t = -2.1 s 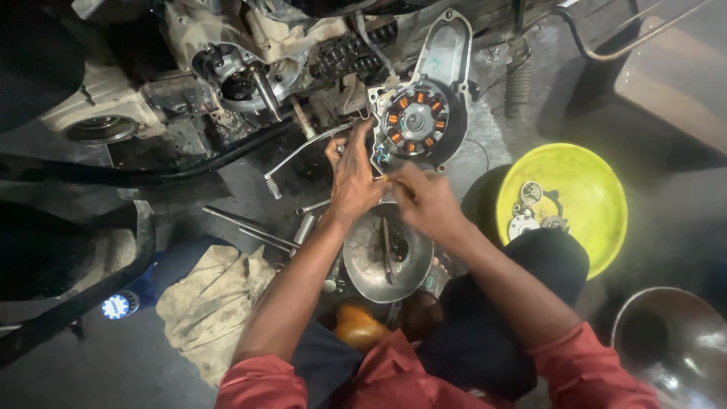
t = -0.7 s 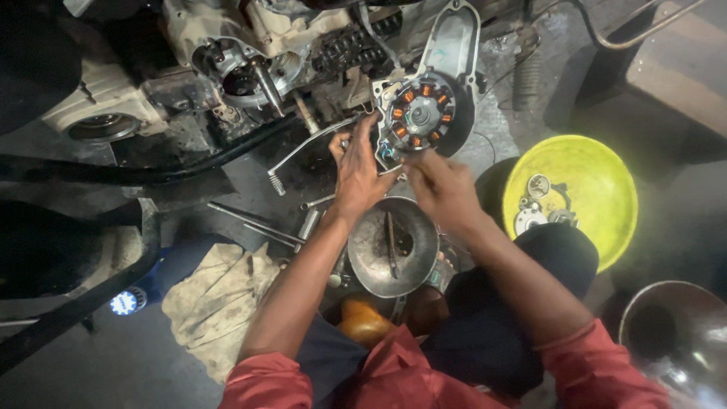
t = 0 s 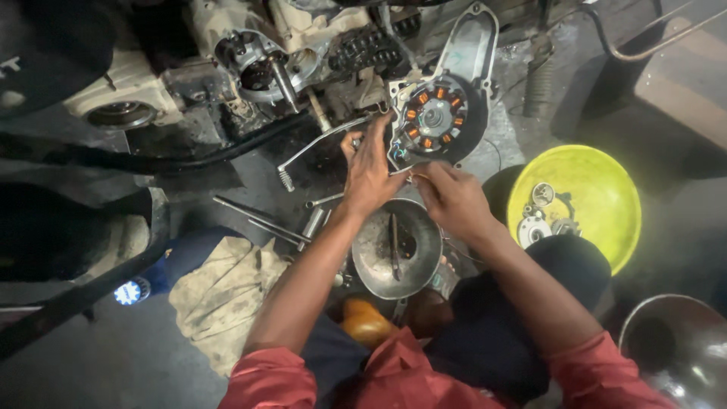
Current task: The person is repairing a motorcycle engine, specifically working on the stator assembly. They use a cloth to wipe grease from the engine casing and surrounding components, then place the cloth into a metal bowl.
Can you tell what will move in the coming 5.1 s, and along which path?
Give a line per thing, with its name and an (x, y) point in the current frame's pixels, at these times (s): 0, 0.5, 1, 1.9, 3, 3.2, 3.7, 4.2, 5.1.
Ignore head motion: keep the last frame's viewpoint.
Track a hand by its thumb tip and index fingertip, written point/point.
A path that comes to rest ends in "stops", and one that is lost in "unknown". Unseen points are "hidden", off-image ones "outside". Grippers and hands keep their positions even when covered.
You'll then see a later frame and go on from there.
beige cloth rag: (226, 301) (226, 301) (226, 301) (226, 301) (226, 301) (226, 301) (226, 301) outside (269, 283)
left hand: (415, 172)/(385, 114) (413, 173)/(384, 114) (411, 174)/(383, 114) (412, 171)/(382, 114) (393, 185)/(375, 129) (383, 206)/(376, 154) (206, 375)/(166, 335) outside (339, 279)/(330, 274)
right hand: (416, 183)/(416, 174) (418, 183)/(419, 176) (413, 185)/(416, 179) (410, 186)/(412, 178) (464, 228)/(448, 214) (482, 229)/(470, 218) (439, 263)/(426, 235) (379, 372)/(345, 327) (311, 243)/(321, 173)

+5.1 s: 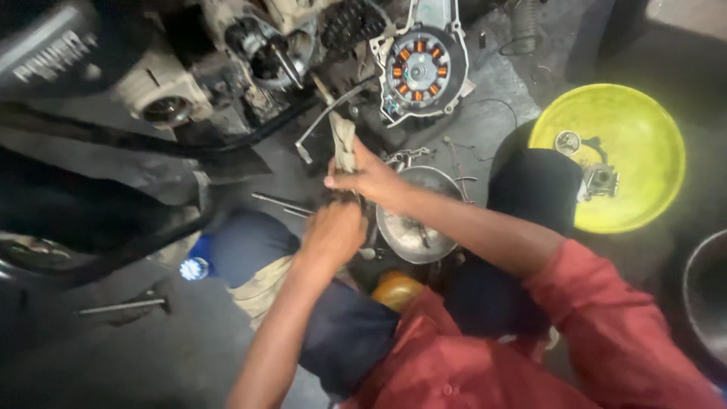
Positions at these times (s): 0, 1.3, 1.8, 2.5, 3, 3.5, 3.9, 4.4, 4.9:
beige cloth rag: (301, 233) (269, 204) (264, 211) (262, 213) (256, 217) (276, 203) (294, 188) (266, 237) (262, 229)
left hand: (359, 218)/(352, 218) (280, 170)/(287, 156) (274, 166)/(280, 152) (269, 165)/(277, 147) (265, 171)/(271, 157) (294, 208)/(302, 189) (273, 208)/(277, 192) (314, 176)/(316, 144) (262, 156)/(270, 149)
right hand: (327, 183)/(329, 126) (260, 85)/(270, 82) (254, 86)/(278, 76) (257, 71)/(288, 71) (260, 66)/(283, 68) (333, 118)/(319, 96) (376, 125)/(362, 108) (338, 178)/(307, 179) (306, 199)/(300, 186)

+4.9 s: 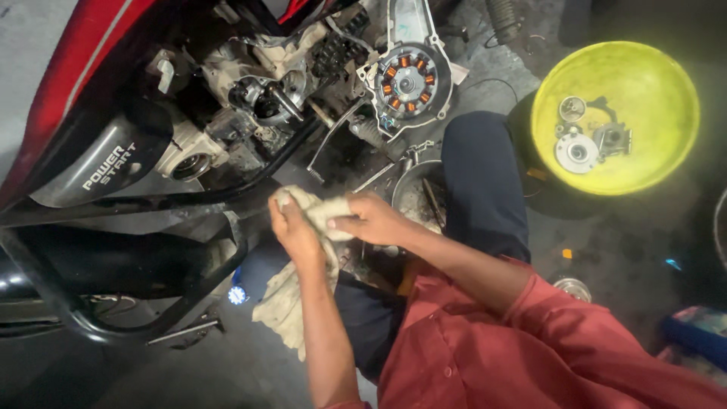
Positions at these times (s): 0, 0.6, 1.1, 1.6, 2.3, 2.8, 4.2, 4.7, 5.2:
beige cloth rag: (302, 261) (288, 250) (310, 163) (322, 194) (333, 193) (407, 216) (511, 236) (598, 273) (619, 264)
left hand: (290, 198)/(296, 189) (317, 162)/(314, 151) (302, 177)/(315, 173) (310, 210)/(305, 194) (165, 50)/(187, 93) (187, 32)/(206, 11) (211, 21)/(197, 25) unknown
right hand: (335, 227)/(327, 214) (292, 113)/(311, 95) (307, 97)/(300, 92) (306, 143)/(297, 140) (294, 108)/(271, 84) (445, 140)/(416, 113) (544, 163)/(513, 150) outside outside

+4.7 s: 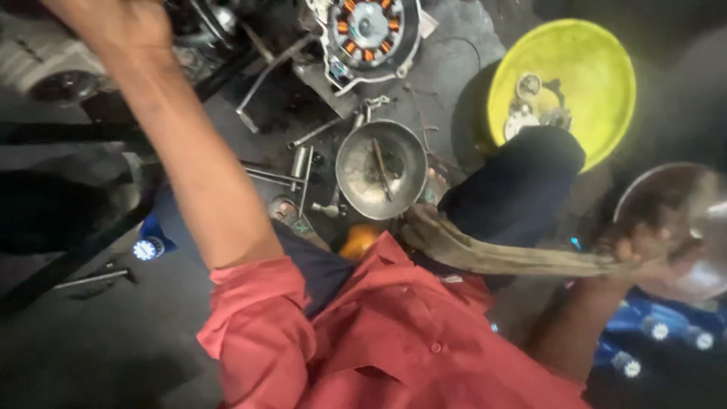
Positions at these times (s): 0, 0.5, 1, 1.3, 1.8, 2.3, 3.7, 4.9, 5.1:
beige cloth rag: (523, 260) (541, 253) (462, 247) (433, 247) (434, 248) (431, 237) (218, 166) stops
right hand: (706, 246)/(676, 204) (699, 247)/(683, 217) (439, 179)/(433, 171) (399, 197)/(401, 185) (395, 182)/(399, 175) (415, 222)/(394, 209) (210, 44)/(217, 30) (197, 44)/(231, 27) (195, 41)/(242, 12)

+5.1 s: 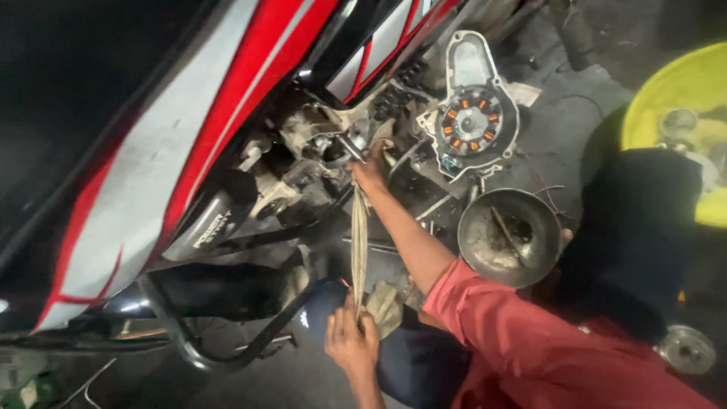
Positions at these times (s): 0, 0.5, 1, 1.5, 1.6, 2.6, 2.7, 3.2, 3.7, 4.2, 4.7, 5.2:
beige cloth rag: (360, 250) (358, 248) (363, 267) (358, 298) (358, 257) (367, 235) (381, 231) (361, 244) (382, 238) (369, 242) (371, 257) (354, 227)
left hand: (359, 309)/(352, 291) (355, 310)/(349, 288) (355, 315)/(350, 296) (323, 290)/(325, 282) (322, 262)/(320, 250) (359, 243)/(355, 229) (361, 243)/(358, 232) (339, 230)/(342, 227) (360, 243)/(337, 224) (351, 241)/(343, 236) (361, 235)/(350, 228) (319, 236)/(318, 233)
right hand: (344, 159)/(375, 130) (341, 155)/(375, 126) (346, 187)/(359, 165) (390, 239)/(403, 240) (389, 238)/(398, 230) (378, 240)/(376, 227) (384, 240)/(383, 226) (364, 246)/(369, 229) (361, 209)/(353, 204) (369, 191)/(366, 179) (366, 227)/(357, 218) (390, 196)/(383, 191)

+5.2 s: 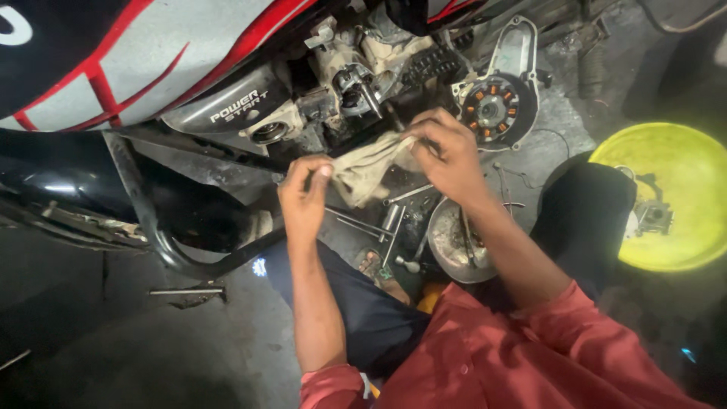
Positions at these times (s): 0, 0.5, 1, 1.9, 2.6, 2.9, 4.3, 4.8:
beige cloth rag: (366, 167) (404, 205) (390, 172) (369, 143) (364, 150) (368, 145) (362, 148) (358, 153)
left hand: (324, 167)/(324, 165) (369, 185)/(364, 165) (380, 166)/(384, 162) (374, 171)/(365, 161) (369, 171)/(361, 162) (370, 170)/(363, 161) (364, 174)/(359, 161) (355, 169)/(350, 164)
right hand: (415, 145)/(411, 137) (400, 154)/(395, 156) (396, 143)/(388, 125) (352, 121)/(398, 86) (346, 119)/(398, 96) (348, 116)/(402, 85) (347, 112)/(395, 90) (340, 108)/(332, 105)

